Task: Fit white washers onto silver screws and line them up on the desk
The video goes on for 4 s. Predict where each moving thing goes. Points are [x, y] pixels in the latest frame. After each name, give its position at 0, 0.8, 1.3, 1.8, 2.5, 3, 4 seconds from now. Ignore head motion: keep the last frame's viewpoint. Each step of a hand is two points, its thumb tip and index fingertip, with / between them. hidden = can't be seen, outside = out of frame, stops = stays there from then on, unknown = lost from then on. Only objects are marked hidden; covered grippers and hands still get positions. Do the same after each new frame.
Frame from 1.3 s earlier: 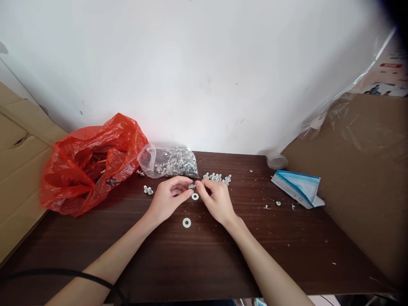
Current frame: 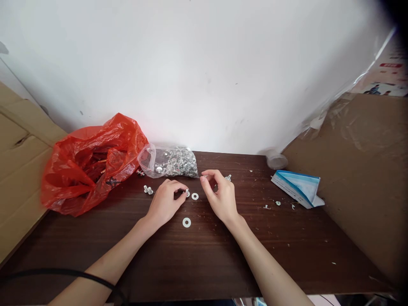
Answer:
silver screw with washer: [187, 194] [186, 193] [189, 192] [202, 184] stops
left hand: [186, 192]/[190, 192] [185, 192]/[189, 191] [184, 194]/[188, 186] [183, 195]/[187, 180] [192, 200]/[198, 200] [192, 199]/[194, 203] [192, 200]/[197, 200]
right hand: [203, 178]/[202, 176] [192, 189]/[187, 186] [193, 190]/[190, 190] [207, 182]/[199, 182] [213, 179]/[209, 180] [203, 184]/[206, 189] [208, 183]/[207, 179]

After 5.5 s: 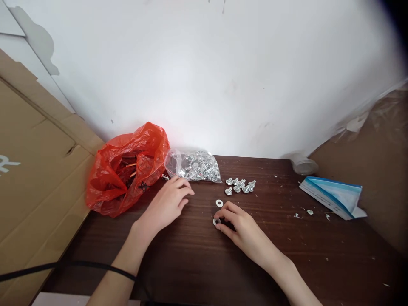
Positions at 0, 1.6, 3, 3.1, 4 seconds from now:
white flat washer: [217, 222] hidden [207, 196] stops
small metal ring washer: [247, 221] [247, 221] [247, 221] [247, 221] [206, 186]
left hand: [187, 198]/[195, 197] [211, 197]/[212, 198] [203, 193]/[207, 191] [205, 194]/[208, 192] [204, 195]/[204, 198]

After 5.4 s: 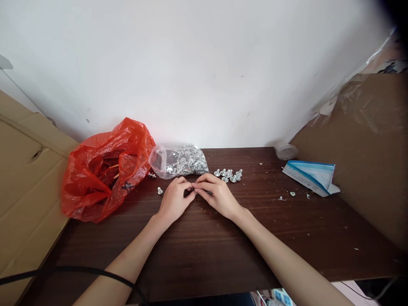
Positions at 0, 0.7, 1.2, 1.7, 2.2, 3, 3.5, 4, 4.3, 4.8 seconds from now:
right hand: [197, 189]/[191, 188] [196, 188]/[194, 192] [197, 189]/[193, 192] [193, 187]/[195, 188] [197, 187]/[195, 187] [195, 187]/[195, 184] [199, 180]/[203, 189] [205, 173]/[202, 193] [205, 172]/[200, 190] [207, 171]/[202, 188]

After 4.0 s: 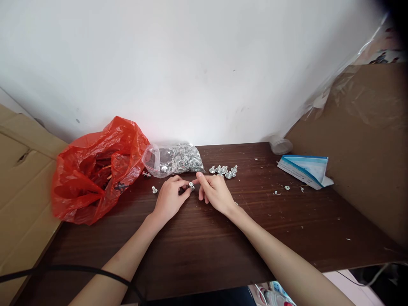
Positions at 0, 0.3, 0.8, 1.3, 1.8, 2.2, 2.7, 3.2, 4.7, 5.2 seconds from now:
right hand: [198, 172]/[196, 192] [198, 171]/[194, 188] [201, 169]/[196, 186] [199, 171]/[198, 190] [197, 174]/[195, 189] [198, 172]/[196, 186] [194, 178]/[192, 188] [197, 177]/[192, 180] [194, 188]/[190, 184] [196, 184]/[193, 177]

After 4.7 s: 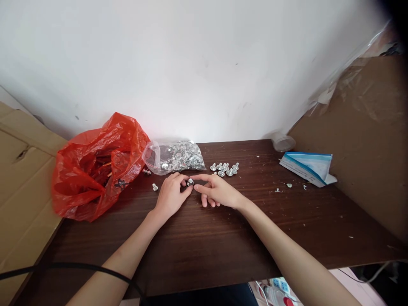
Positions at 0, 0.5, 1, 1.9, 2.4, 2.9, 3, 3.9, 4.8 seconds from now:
right hand: [194, 185]/[190, 181] [196, 181]/[193, 175] [196, 181]/[192, 179] [195, 179]/[191, 179] [196, 174]/[189, 180] [195, 177]/[191, 183] [196, 176]/[194, 189] [194, 181]/[191, 184] [195, 180]/[196, 191]

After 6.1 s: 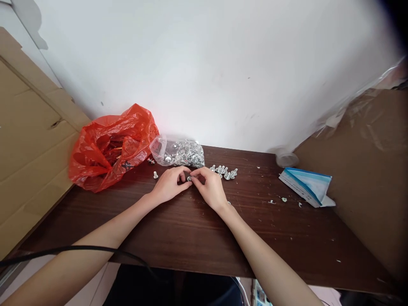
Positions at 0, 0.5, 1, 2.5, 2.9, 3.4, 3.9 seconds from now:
left hand: [190, 182]/[191, 176] [190, 180]/[190, 174] [190, 179]/[192, 172] [192, 182]/[193, 167] [191, 181]/[192, 167] [191, 180]/[191, 169] [190, 176]/[190, 174]
right hand: [194, 178]/[190, 177] [193, 175]/[193, 173] [193, 174]/[194, 174] [196, 169]/[198, 171] stops

